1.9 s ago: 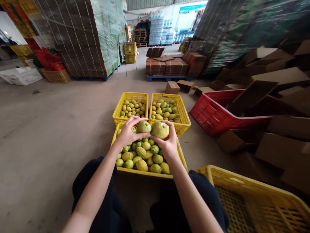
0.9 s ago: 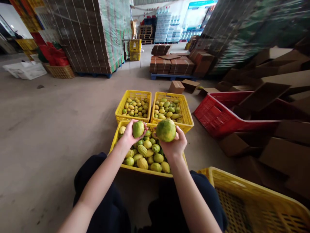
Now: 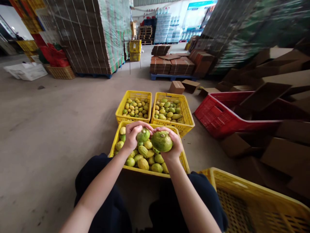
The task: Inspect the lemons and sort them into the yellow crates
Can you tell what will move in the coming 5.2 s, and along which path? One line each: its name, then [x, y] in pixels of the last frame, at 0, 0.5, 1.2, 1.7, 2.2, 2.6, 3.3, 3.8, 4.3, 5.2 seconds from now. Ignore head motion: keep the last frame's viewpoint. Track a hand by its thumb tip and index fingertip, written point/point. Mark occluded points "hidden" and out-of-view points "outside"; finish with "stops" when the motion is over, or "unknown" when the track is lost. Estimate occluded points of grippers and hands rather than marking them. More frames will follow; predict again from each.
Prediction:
small green lemon: [143, 135] [143, 136] [136, 127] [135, 127] [134, 126] [136, 125] [137, 125] [137, 126] [139, 127] [137, 125]
large yellow-green lemon: [162, 141] [162, 143] [158, 132] [157, 134] [160, 133] [155, 132] [164, 134] [163, 133] [159, 137] [158, 136]
left hand: [142, 127]/[150, 130] [142, 128]/[146, 131] [133, 123]/[137, 120] [132, 122]/[135, 120] [130, 122]/[136, 119] [133, 118]/[139, 116] [135, 116]/[140, 117] [136, 119]/[141, 116] [137, 118]/[140, 117] [135, 117]/[137, 116]
right hand: [169, 133]/[160, 131] [169, 134]/[158, 133] [164, 125]/[158, 126] [160, 127]/[156, 129] [162, 127]/[159, 126] [159, 128]/[156, 125] [170, 128]/[162, 125] [167, 127]/[160, 123] [162, 128]/[158, 128] [162, 128]/[157, 128]

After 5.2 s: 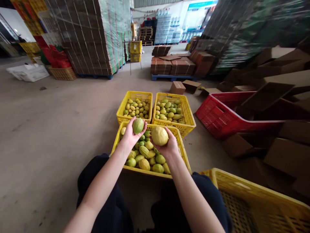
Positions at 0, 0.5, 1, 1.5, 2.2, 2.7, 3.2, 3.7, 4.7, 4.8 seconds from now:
small green lemon: [138, 126] [138, 126] [137, 126] [139, 127] [141, 127] [141, 126] [138, 125] [134, 117] [153, 125] [153, 125]
large yellow-green lemon: [159, 136] [159, 136] [162, 134] [159, 132] [159, 134] [160, 133] [161, 132] [160, 130] [168, 129] [168, 129]
left hand: [136, 117]/[139, 117] [136, 118]/[139, 116] [135, 119]/[141, 118] [137, 119]/[141, 118] [137, 119]/[141, 118] [136, 122]/[143, 120] [133, 120]/[141, 119] [128, 113]/[137, 109] [158, 133]/[159, 118] [159, 134]/[159, 118]
right hand: [163, 128]/[159, 128] [163, 129]/[160, 128] [167, 127]/[163, 126] [164, 125]/[160, 122] [163, 127]/[157, 126] [164, 126]/[158, 127] [164, 124]/[162, 126] [157, 127]/[160, 125] [158, 132]/[171, 120] [158, 131]/[171, 120]

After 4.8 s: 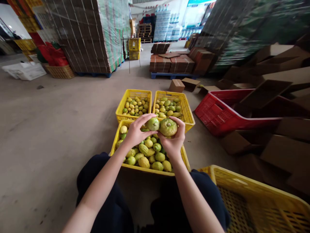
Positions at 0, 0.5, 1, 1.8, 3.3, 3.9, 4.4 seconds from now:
small green lemon: [153, 124] [152, 124] [152, 124] [145, 122] [140, 129] stops
large yellow-green lemon: [168, 127] [168, 128] [167, 127] [164, 127] [160, 134] [160, 136] [157, 137]
left hand: [158, 132]/[158, 116] [159, 133]/[156, 116] [158, 132]/[155, 116] [144, 117]/[145, 116] [140, 120]/[142, 120] [140, 118]/[142, 120] [139, 117]/[145, 120]
right hand: [158, 130]/[170, 118] [158, 131]/[170, 118] [156, 132]/[168, 119] [163, 123]/[168, 123] [164, 123]/[157, 124] [164, 124]/[157, 125] [160, 129]/[154, 127]

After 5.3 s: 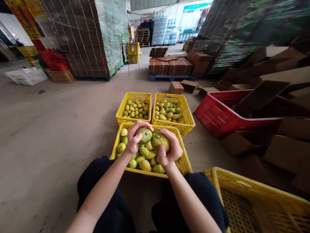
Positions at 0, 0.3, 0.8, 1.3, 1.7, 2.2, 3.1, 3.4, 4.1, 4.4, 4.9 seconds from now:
small green lemon: [144, 135] [142, 136] [143, 134] [141, 133] [140, 130] [141, 131] [143, 137] stops
large yellow-green lemon: [160, 142] [159, 144] [158, 141] [160, 137] [157, 134] [159, 135] [161, 142] [159, 143] [159, 143] [158, 145] [160, 146]
left hand: [142, 134]/[149, 129] [141, 132]/[136, 128] [140, 124]/[139, 123] [140, 124]/[141, 124] [137, 126]/[142, 123] [136, 119]/[142, 121] [138, 122]/[149, 124] [137, 120]/[146, 123] stops
right hand: [160, 145]/[161, 132] [158, 147]/[159, 136] [164, 140]/[160, 132] [164, 129]/[161, 129] [164, 129]/[159, 129] [168, 123]/[158, 125] [168, 135]/[155, 132] [166, 137]/[154, 134] [165, 136]/[153, 135] [164, 137]/[153, 136] [165, 139]/[153, 137]

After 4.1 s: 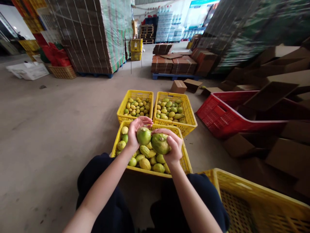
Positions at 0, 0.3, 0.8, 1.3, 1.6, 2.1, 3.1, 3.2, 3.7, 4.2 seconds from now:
small green lemon: [144, 136] [143, 137] [144, 137] [147, 134] [149, 135] [156, 137] [140, 127] [141, 128] [137, 124] [143, 123]
large yellow-green lemon: [161, 143] [161, 144] [162, 146] [162, 138] [162, 137] [167, 136] [153, 136] [154, 136] [159, 133] [159, 135]
left hand: [138, 118]/[148, 121] [137, 118]/[146, 121] [138, 119]/[147, 122] [142, 122]/[153, 128] [143, 125]/[157, 126] [150, 134]/[159, 125] [136, 123]/[139, 121] [136, 123]/[140, 120] [134, 116]/[143, 117] [138, 119]/[144, 115]
right hand: [168, 136]/[155, 134] [167, 137]/[155, 135] [167, 138]/[156, 136] [170, 130]/[160, 129] [173, 131]/[162, 129] [177, 132]/[168, 129] [156, 130]/[153, 130] [157, 130]/[153, 130] [163, 124]/[160, 126] [164, 128]/[161, 127]

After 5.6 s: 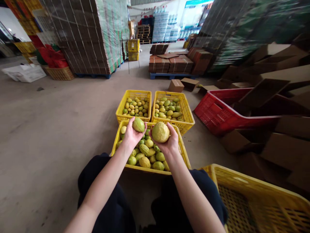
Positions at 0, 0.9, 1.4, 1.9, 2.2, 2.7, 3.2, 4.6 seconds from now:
small green lemon: [139, 125] [140, 127] [144, 123] [148, 121] [149, 121] [148, 121] [147, 121] [139, 128]
large yellow-green lemon: [160, 132] [161, 133] [161, 129] [163, 125] [164, 125] [166, 125] [165, 125] [161, 131]
left hand: [135, 117]/[138, 118] [136, 124]/[145, 123] [143, 118]/[143, 118] [156, 127]/[150, 114] [156, 127]/[151, 113] [155, 127]/[150, 112] [154, 126]/[149, 112] [136, 118]/[140, 113]
right hand: [166, 124]/[161, 123] [167, 129]/[159, 126] [160, 125]/[167, 122] [154, 127]/[167, 118] [155, 127]/[168, 118] [157, 126]/[170, 118] [158, 126]/[169, 118] [170, 123]/[162, 119]

